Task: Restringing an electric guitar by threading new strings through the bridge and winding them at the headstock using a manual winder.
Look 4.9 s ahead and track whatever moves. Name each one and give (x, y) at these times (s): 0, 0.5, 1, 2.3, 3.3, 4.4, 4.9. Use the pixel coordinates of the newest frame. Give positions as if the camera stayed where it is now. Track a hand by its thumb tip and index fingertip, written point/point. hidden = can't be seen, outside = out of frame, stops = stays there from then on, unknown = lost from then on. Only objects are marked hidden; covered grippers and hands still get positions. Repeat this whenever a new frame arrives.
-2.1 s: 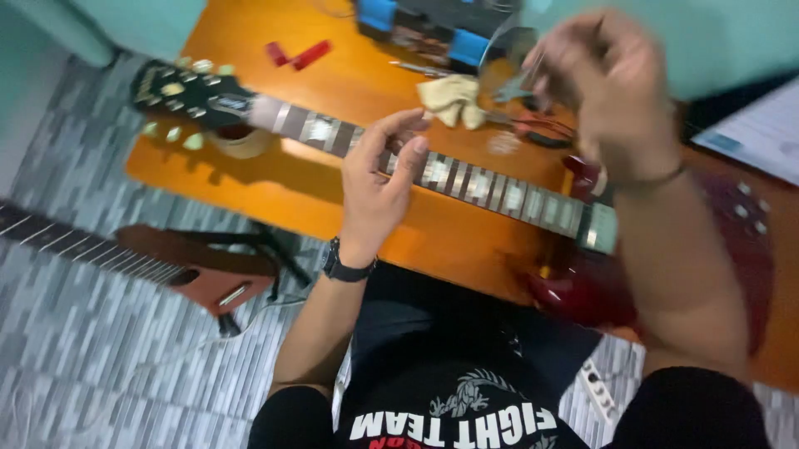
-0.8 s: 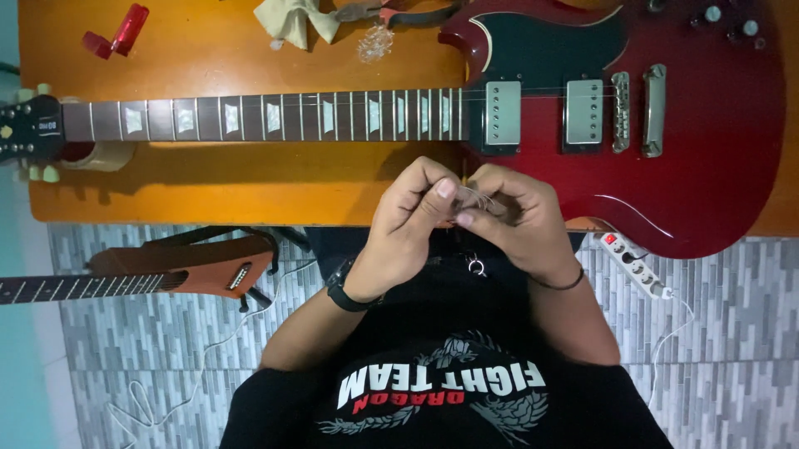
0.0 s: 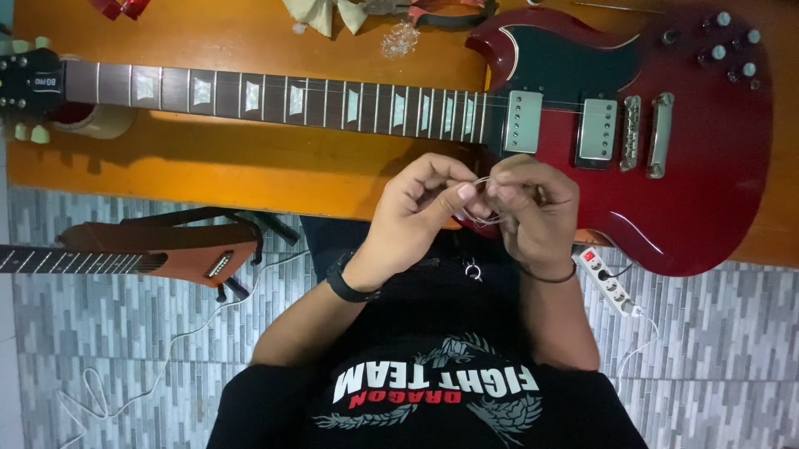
thin metal guitar string: (483, 201) (475, 194) (482, 191) (482, 202) (471, 166) (466, 191) (474, 176)
left hand: (473, 188)/(478, 173) (457, 173)/(466, 168) (469, 189)/(476, 179) (466, 193)/(469, 176) (447, 183)/(431, 160) (461, 194)/(459, 153) (465, 199)/(459, 154)
right hand: (500, 184)/(501, 170) (466, 238)/(472, 196) (485, 192)/(484, 188) (502, 186)/(500, 173) (463, 195)/(480, 186) (488, 188)/(494, 169) (465, 204)/(478, 199)

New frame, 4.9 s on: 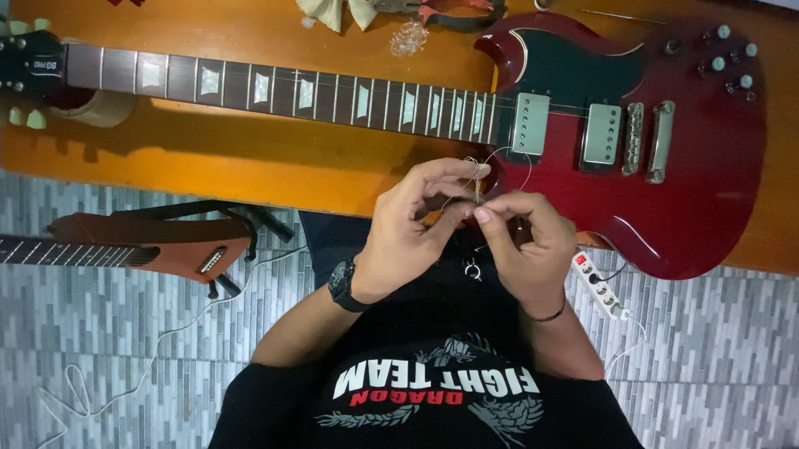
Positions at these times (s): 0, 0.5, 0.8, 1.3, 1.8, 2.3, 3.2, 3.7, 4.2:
thin metal guitar string: (484, 178) (495, 181) (491, 177) (482, 175) (481, 175) (499, 167) (550, 184) (534, 179) (537, 190)
left hand: (476, 201)/(473, 157) (479, 201)/(491, 169) (487, 211)/(491, 174) (455, 185)/(406, 119) (434, 158)/(434, 138) (435, 156)/(436, 118) (520, 198)/(547, 177) (518, 182)/(520, 147) (516, 197)/(526, 189)
right hand: (473, 206)/(486, 201) (473, 194)/(488, 197) (475, 196)/(475, 155) (511, 175)/(548, 123) (537, 166)/(542, 152) (565, 153)/(586, 134) (581, 164)/(586, 163) (558, 176)/(580, 176) (554, 185)/(579, 186)

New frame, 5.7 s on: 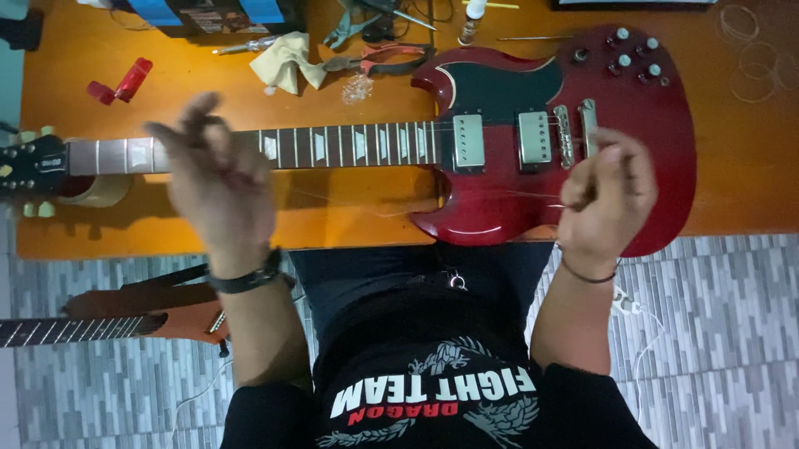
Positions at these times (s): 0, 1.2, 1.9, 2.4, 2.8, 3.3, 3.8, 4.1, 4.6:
thin metal guitar string: (412, 202) (531, 184) (761, 128) (706, 113) (687, 113) (656, 120) (650, 114) (650, 117) (656, 122)
left hand: (153, 138)/(210, 98) (133, 77)/(157, 115) (726, 106)/(756, 87) (682, 139)/(693, 131) (661, 135)/(664, 135) (643, 137)/(641, 136) (621, 138)/(626, 135) (609, 134)/(625, 106) (575, 122)/(583, 107)
right hand: (616, 153)/(593, 140) outside/(793, 190) (767, 154)/(745, 165) (683, 148)/(679, 146) (661, 151)/(664, 144) (657, 147)/(650, 145) (634, 140)/(633, 137) (652, 138)/(643, 138) (698, 127)/(695, 137)

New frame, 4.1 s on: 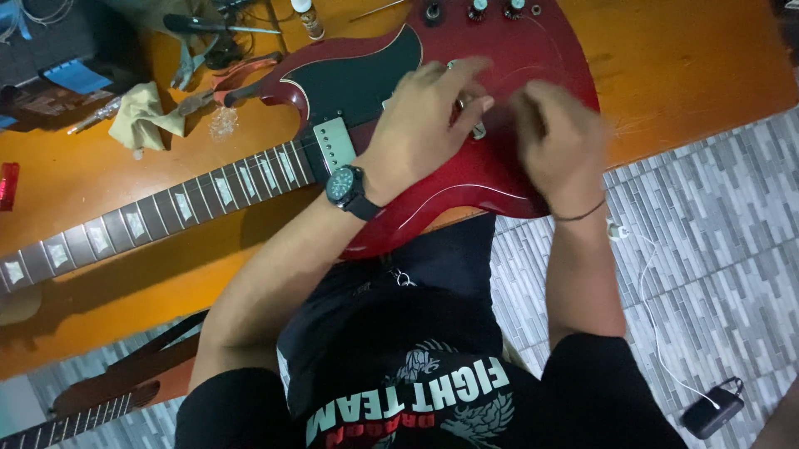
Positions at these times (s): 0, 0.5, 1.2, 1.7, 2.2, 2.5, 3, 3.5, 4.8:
thin metal guitar string: (518, 72) (544, 65) (509, 54) (487, 61) (483, 54) (478, 55) (480, 57) (481, 57) (481, 77)
left hand: (481, 105)/(486, 71) (446, 101)/(451, 80) (442, 107)/(448, 86) (440, 102)/(448, 88) (445, 97)/(451, 91) (450, 98)/(451, 89) (449, 94)/(453, 89) (448, 92)/(450, 89) (440, 95)/(445, 88)
right hand: (529, 94)/(523, 95) (587, 59)/(587, 71) (485, 97)/(485, 102) (499, 94)/(494, 93) (508, 81)/(499, 88) (496, 76)/(493, 85) (513, 74)/(501, 82) (514, 79)/(492, 80) (511, 77)/(487, 78)

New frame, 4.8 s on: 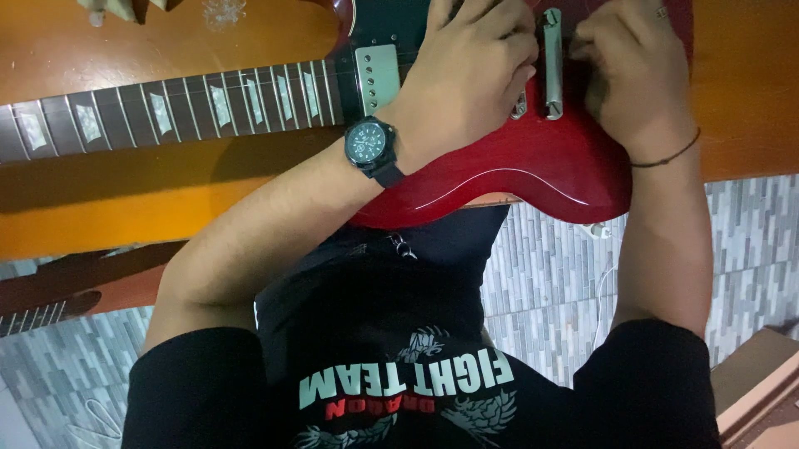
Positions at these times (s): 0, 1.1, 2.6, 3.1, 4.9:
thin metal guitar string: (572, 42) (584, 57) (602, 55) (578, 57) (689, 24)
left hand: (531, 56)/(537, 47) (567, 58)/(575, 49) (592, 40)/(593, 54) (553, 39)/(568, 48) (629, 32)/(643, 25)
right hand: (606, 54)/(580, 47) (623, 62)/(605, 43) (613, 51)/(612, 49) (597, 61)/(597, 63) outside

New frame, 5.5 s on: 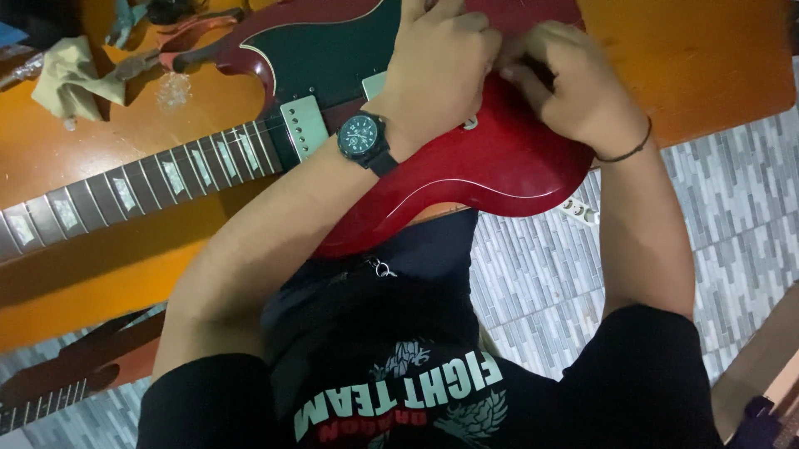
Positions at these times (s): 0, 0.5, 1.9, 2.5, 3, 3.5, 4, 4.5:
thin metal guitar string: (509, 60) (478, 56) (476, 67) (475, 65) (467, 68) (469, 68) (469, 68) (470, 60)
left hand: (485, 50)/(491, 58) (422, 49)/(443, 34) (422, 73)/(427, 63) (422, 67)/(424, 60) (425, 67)/(424, 65) (441, 67)/(441, 55) (400, 61)/(407, 68) (415, 65)/(424, 68)
right hand: (513, 68)/(508, 70) (503, 60)/(497, 68) (496, 61)/(498, 71) (494, 63)/(498, 71) (486, 73)/(483, 74) (491, 69)/(484, 69) (490, 64)/(485, 67) (489, 56)/(484, 69)

